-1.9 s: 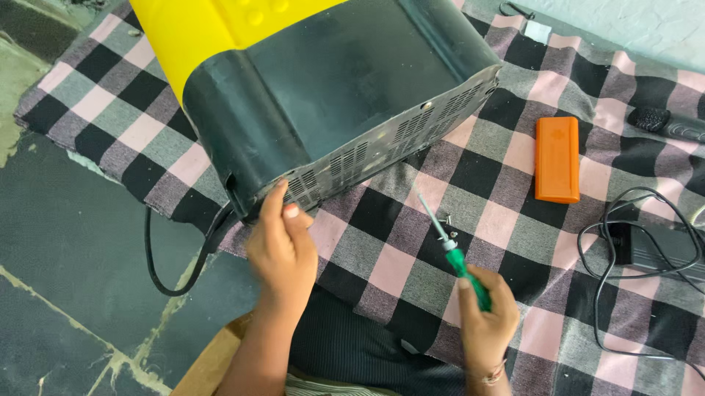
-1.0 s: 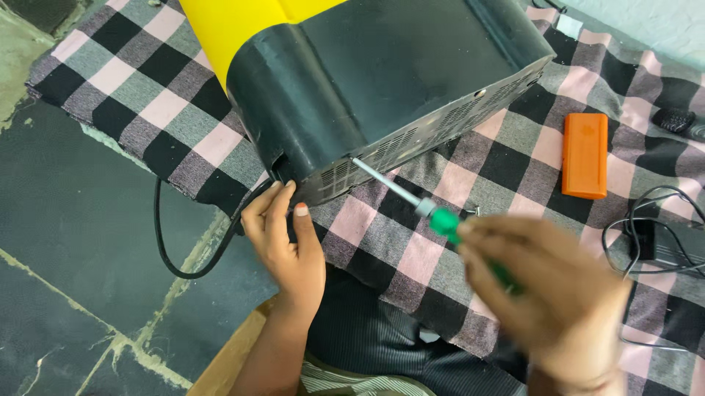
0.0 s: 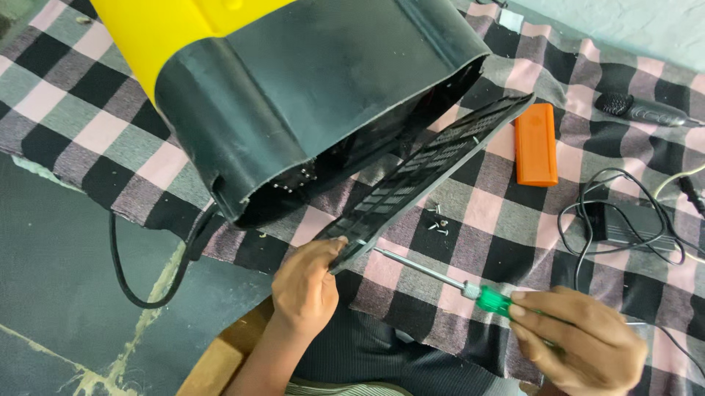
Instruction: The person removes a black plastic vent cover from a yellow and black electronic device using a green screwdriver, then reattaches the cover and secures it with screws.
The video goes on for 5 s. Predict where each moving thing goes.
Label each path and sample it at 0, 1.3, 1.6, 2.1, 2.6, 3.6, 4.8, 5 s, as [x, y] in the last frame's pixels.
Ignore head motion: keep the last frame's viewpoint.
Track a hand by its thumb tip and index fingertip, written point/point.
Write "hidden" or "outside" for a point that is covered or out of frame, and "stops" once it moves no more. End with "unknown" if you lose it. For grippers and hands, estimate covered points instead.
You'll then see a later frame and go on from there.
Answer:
black plastic vent cover: [424, 176] [355, 168] [337, 174] [351, 175] [354, 169] [405, 223] [459, 315] [462, 319]
green-handled screwdriver: [485, 297] [487, 259] [487, 258] [484, 259] [509, 243] [494, 235] stops
small silver screw: [477, 140] [412, 120] [394, 132] [405, 127] [406, 121] [484, 175] [623, 278] [631, 288]
left hand: [331, 257]/[329, 249] [256, 235]/[238, 231] [231, 239]/[205, 236] [253, 233]/[232, 234] [254, 231]/[228, 234] [287, 275]/[275, 261] [350, 393]/[347, 391] [342, 393]/[336, 386]
right hand: [504, 310]/[519, 309] [509, 274]/[510, 269] [509, 274]/[509, 269] [508, 275]/[507, 269] [517, 267]/[521, 264] [475, 184]/[497, 176] [571, 263]/[608, 281] [565, 273]/[614, 285]

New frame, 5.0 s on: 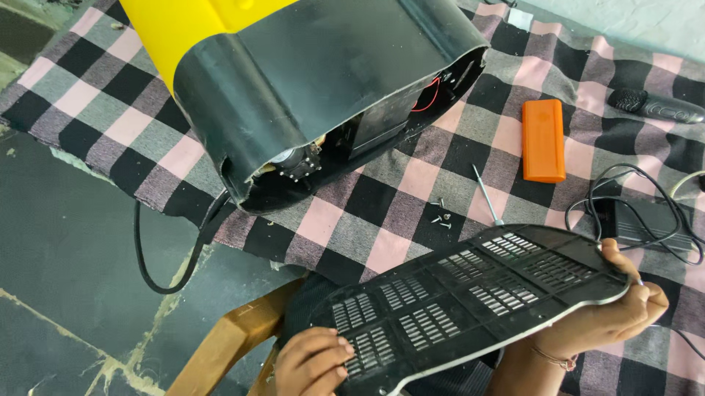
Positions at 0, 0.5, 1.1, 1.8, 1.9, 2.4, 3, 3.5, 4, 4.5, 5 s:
black plastic vent cover: [463, 305] [437, 282] [406, 247] [385, 152] [382, 146] [389, 137] [375, 134] [370, 144] [368, 170] [389, 196] [406, 200]
small silver screw: [640, 283] [611, 273] [548, 239] hidden hidden hidden hidden hidden hidden hidden hidden
left hand: [342, 372]/[337, 365] [303, 318]/[290, 298] [295, 299]/[292, 283] [298, 220]/[292, 213] [302, 213]/[299, 213] [307, 205]/[301, 200] [286, 205]/[287, 204] [286, 224]/[262, 209] [279, 234]/[266, 236] [284, 265]/[285, 243] [297, 246]/[302, 239]
right hand: [568, 261]/[619, 276] [608, 276]/[619, 280] [551, 243]/[552, 244] [486, 127]/[484, 117] [483, 116]/[481, 113] [477, 115]/[478, 117] [464, 113]/[467, 117] [458, 115]/[463, 118] [470, 125]/[475, 117] [487, 129]/[484, 115] [477, 128]/[469, 117]

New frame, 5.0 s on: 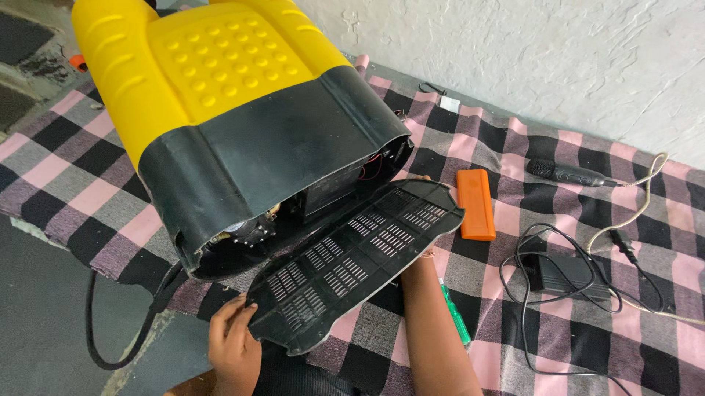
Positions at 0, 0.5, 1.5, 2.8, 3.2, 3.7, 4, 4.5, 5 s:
black plastic vent cover: [352, 262] [353, 259] [354, 252] [360, 246] [361, 248] [338, 240] [314, 215] [311, 211] [327, 204]
left hand: [246, 313]/[252, 306] [248, 306]/[254, 296] [243, 305]/[250, 288] [249, 316]/[249, 286] [247, 317]/[246, 288] [234, 301]/[225, 281] [221, 278]/[190, 276] [225, 270]/[195, 275] [241, 253]/[195, 211]
right hand: [414, 194]/[407, 185] [420, 190]/[410, 181] [422, 193]/[410, 186] [434, 190]/[420, 184] [436, 191]/[422, 185] [426, 196]/[422, 188] [405, 193]/[406, 192] [405, 191]/[405, 190] [394, 191]/[396, 192]

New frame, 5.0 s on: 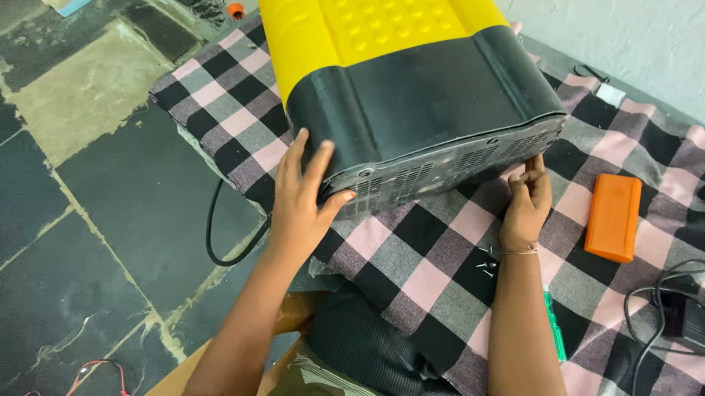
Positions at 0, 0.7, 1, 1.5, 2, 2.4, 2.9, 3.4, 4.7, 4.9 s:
black plastic vent cover: [443, 172] [436, 171] [445, 173] [446, 190] [444, 175] [435, 173] [436, 176] [447, 174] [507, 230] [454, 223]
small silver screw: hidden hidden [510, 177] [524, 184] [522, 182] [515, 177] [517, 176] hidden hidden hidden
left hand: [352, 196]/[327, 144] [360, 188]/[328, 146] [384, 188]/[349, 151] [375, 215]/[352, 186] [370, 203]/[340, 164] [367, 208]/[313, 157] [331, 221]/[285, 164] [343, 220]/[286, 182] [405, 325]/[406, 292] [357, 283]/[358, 273]
right hand: [515, 178]/[519, 179] [521, 179]/[520, 180] [517, 182]/[521, 184] [524, 186]/[527, 191] [519, 185]/[520, 188] [512, 180]/[515, 180] [514, 178]/[516, 183] [560, 190]/[557, 192] [380, 360]/[413, 374] [416, 350]/[437, 361]

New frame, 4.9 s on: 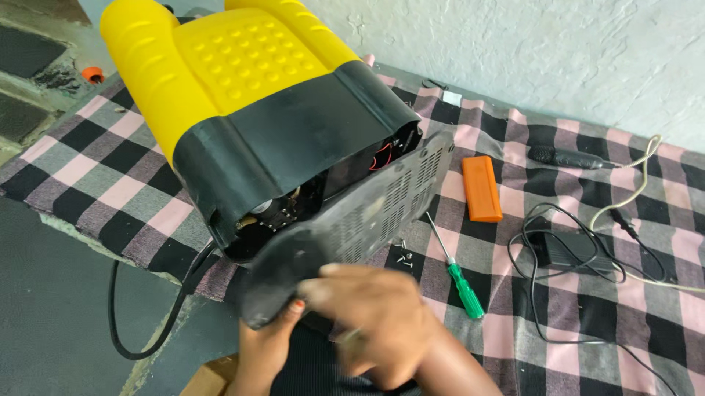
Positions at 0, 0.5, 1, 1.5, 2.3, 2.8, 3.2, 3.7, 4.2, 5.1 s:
black plastic vent cover: [358, 220] [332, 220] [343, 211] [350, 198] [335, 189] [328, 187] [334, 188] stops
left hand: [296, 306]/[295, 296] [278, 293]/[261, 264] [268, 266]/[249, 265] [279, 244]/[221, 238] [271, 234]/[208, 228] [273, 235]/[207, 232] [264, 224]/[217, 221] [261, 221]/[234, 210] [256, 217]/[231, 214] [269, 222]/[236, 216]
right hand: [342, 326]/[358, 326] [479, 194]/[476, 188] [444, 163]/[438, 158] [439, 160]/[433, 155] [453, 148]/[446, 144] [423, 147]/[420, 143] [422, 151]/[420, 144] [417, 155]/[417, 150] [414, 154]/[414, 154] [374, 168]/[382, 169]

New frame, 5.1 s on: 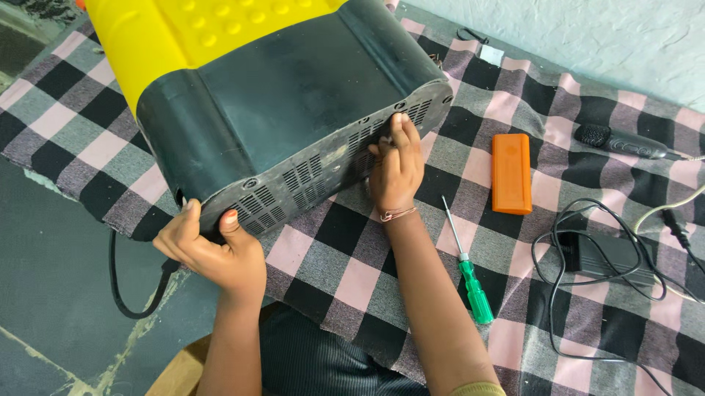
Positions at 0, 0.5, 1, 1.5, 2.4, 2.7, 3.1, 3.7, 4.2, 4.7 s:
left hand: [236, 211]/[195, 201] [249, 211]/[195, 201] [244, 211]/[197, 202] [252, 207]/[200, 200] [263, 207]/[205, 200] [263, 206]/[207, 201] [261, 207]/[205, 201] [256, 215]/[204, 205] [264, 211]/[206, 204] [281, 248]/[215, 238]
right hand: [378, 140]/[387, 143] [376, 145]/[384, 146] [441, 126]/[439, 135] [414, 127]/[431, 119] [421, 122]/[428, 125] [417, 122]/[424, 127] [409, 129]/[419, 132] [439, 139]/[434, 136] [425, 137]/[433, 125] [441, 130]/[439, 120]

